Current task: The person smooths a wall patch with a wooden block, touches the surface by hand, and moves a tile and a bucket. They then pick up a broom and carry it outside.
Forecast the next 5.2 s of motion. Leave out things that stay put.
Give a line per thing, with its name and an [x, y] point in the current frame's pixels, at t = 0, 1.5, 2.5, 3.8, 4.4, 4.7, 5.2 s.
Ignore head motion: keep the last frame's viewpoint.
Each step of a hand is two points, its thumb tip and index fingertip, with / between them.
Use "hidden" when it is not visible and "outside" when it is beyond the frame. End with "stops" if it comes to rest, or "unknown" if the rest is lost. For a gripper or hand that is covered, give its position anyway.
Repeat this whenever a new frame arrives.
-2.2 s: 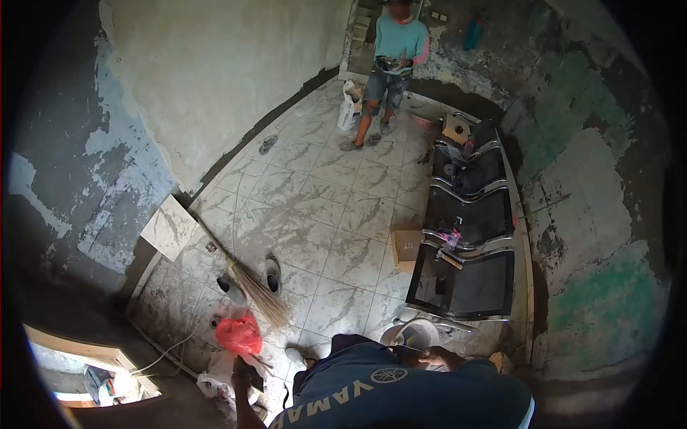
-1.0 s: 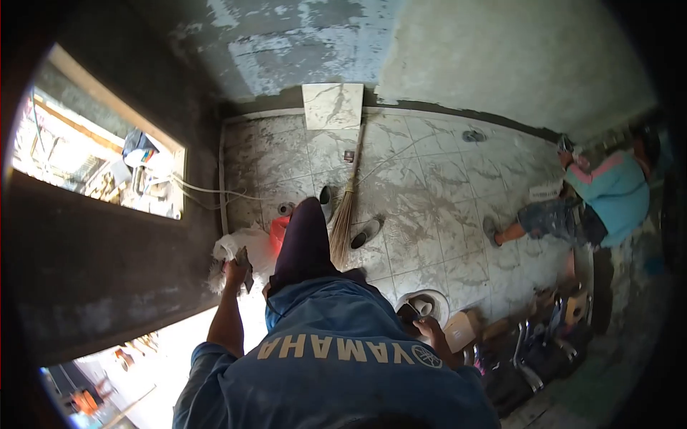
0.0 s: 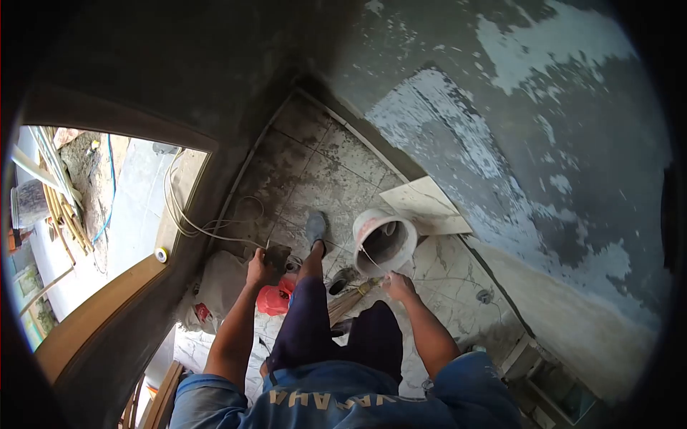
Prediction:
white plastic bucket: [384, 242] [321, 185] stops
flat wooden block: [276, 261] [288, 242] [288, 242] [288, 242] [288, 242] hidden hidden
white marbled square tile: [426, 207] [422, 205] [419, 208] [374, 226] [318, 278] [292, 311] [241, 384]
left hand: [271, 262]/[265, 251] [307, 274]/[295, 265] [322, 281]/[313, 274] [335, 391]/[326, 391] [415, 376]/[415, 375] [382, 393]/[383, 389] outside
right hand: [383, 284]/[389, 278] [430, 203]/[438, 188] [424, 194]/[439, 191] [415, 258]/[410, 251] [359, 308]/[350, 294] [319, 343]/[313, 332] [254, 412]/[250, 408]

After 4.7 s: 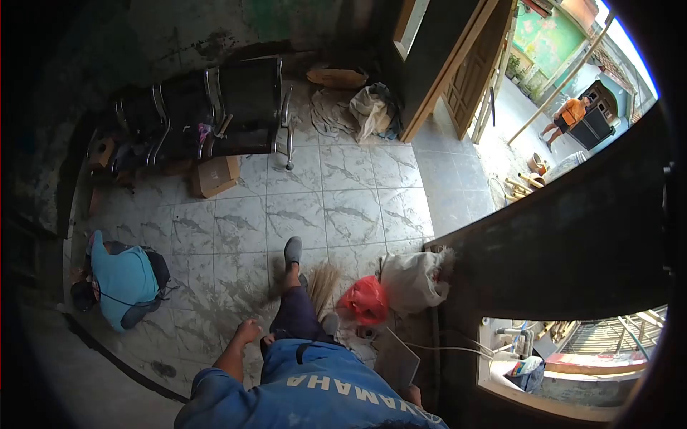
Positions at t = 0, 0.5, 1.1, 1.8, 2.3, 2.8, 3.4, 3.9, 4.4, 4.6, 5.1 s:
white marbled square tile: [397, 360] [408, 263] [396, 133] [354, 45] [308, 27] [291, 42] [287, 47] [289, 49] [289, 41] stops
left hand: [260, 329]/[255, 323] [232, 181]/[228, 181] [271, 115]/[264, 118] [252, 76]/[243, 81] [256, 64]/[248, 68] [281, 29]/[273, 33] [278, 25]/[270, 28] [277, 24]/[270, 27] [278, 28]/[271, 32] [278, 26]/[272, 31] [292, 31]/[290, 35]
right hand: [401, 390]/[404, 388] [417, 284]/[419, 283] [406, 127]/[409, 131] [360, 34]/[362, 34] [310, 16]/[312, 17] [292, 32]/[293, 33] [290, 35]/[289, 36] [289, 39]/[289, 39] [291, 33]/[288, 32] [294, 33]/[293, 33] [281, 26]/[279, 27]

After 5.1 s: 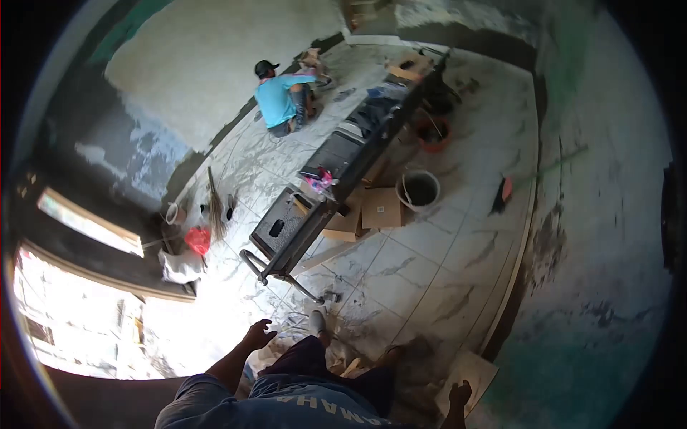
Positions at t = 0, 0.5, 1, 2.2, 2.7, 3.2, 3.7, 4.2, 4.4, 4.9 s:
left hand: [276, 334]/[270, 322] [232, 330]/[231, 328] [215, 363]/[217, 364] [177, 288]/[178, 288] [169, 242]/[169, 243] [184, 218]/[181, 221] [182, 175]/[186, 179] [163, 172]/[163, 177] [160, 181]/[160, 187] [171, 182]/[174, 186]
right hand: [456, 385]/[465, 382] [346, 323]/[352, 323] [191, 230]/[195, 218] [222, 211]/[226, 213] [198, 199]/[205, 203] [222, 161]/[227, 164] [202, 138]/[205, 139] [191, 132]/[193, 131] [183, 146]/[184, 146] [151, 192]/[152, 193]

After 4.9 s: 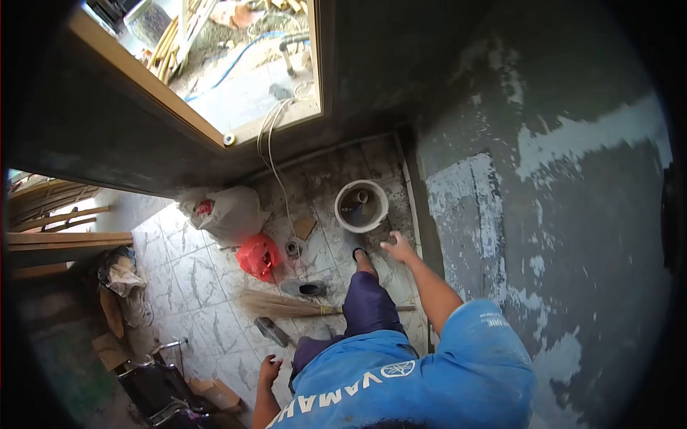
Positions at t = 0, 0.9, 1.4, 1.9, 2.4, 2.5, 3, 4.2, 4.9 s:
white plastic bucket: [361, 206] [361, 206] [361, 206] [344, 202] [312, 197] [303, 196] [277, 203] [300, 203] [300, 203]
left hand: [282, 361]/[275, 357] [346, 306]/[340, 310] [344, 306]/[338, 311] [348, 301]/[343, 309] [347, 297]/[344, 306] [347, 297]/[344, 306] [346, 297]/[341, 308] [345, 282]/[340, 286] [373, 384]/[376, 385]
right hand: [383, 245]/[393, 233] [365, 188]/[369, 178] [376, 189]/[383, 176] [350, 198]/[357, 201] [311, 198]/[319, 196] [299, 201]/[306, 197] [267, 209]/[271, 206] [338, 228]/[327, 222] [306, 226]/[300, 217]

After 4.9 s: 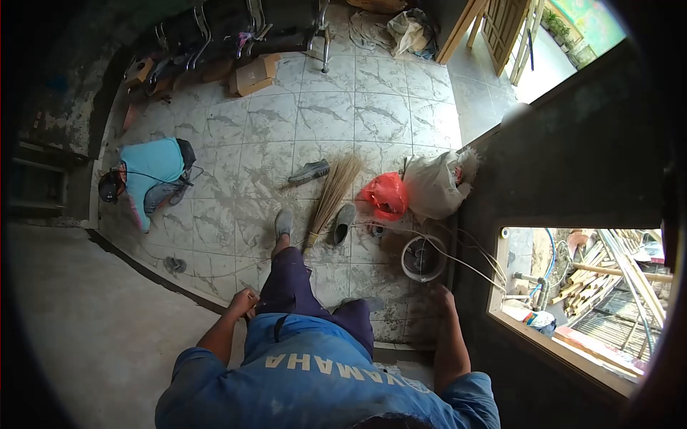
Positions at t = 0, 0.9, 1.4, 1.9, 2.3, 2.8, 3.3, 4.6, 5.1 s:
stick broom with wooden handle: [321, 218] [321, 218] [318, 223] [333, 167] [255, 28] [327, 15] [460, 62] [539, 76] [541, 27]
left hand: [257, 297]/[253, 296] [258, 245]/[254, 229] [266, 257]/[262, 240] [274, 234]/[267, 213] [264, 45]/[276, 46] outside/[341, 6] [436, 51]/[439, 46] [509, 43]/[511, 45] [552, 23]/[551, 20]
right hand: [429, 292]/[434, 287] [294, 218]/[318, 226] [312, 221]/[327, 224] [324, 171]/[339, 168] [243, 36]/[277, 14] [357, 109]/[391, 97] [440, 115]/[442, 128] [523, 70]/[520, 74] [540, 31]/[537, 31]

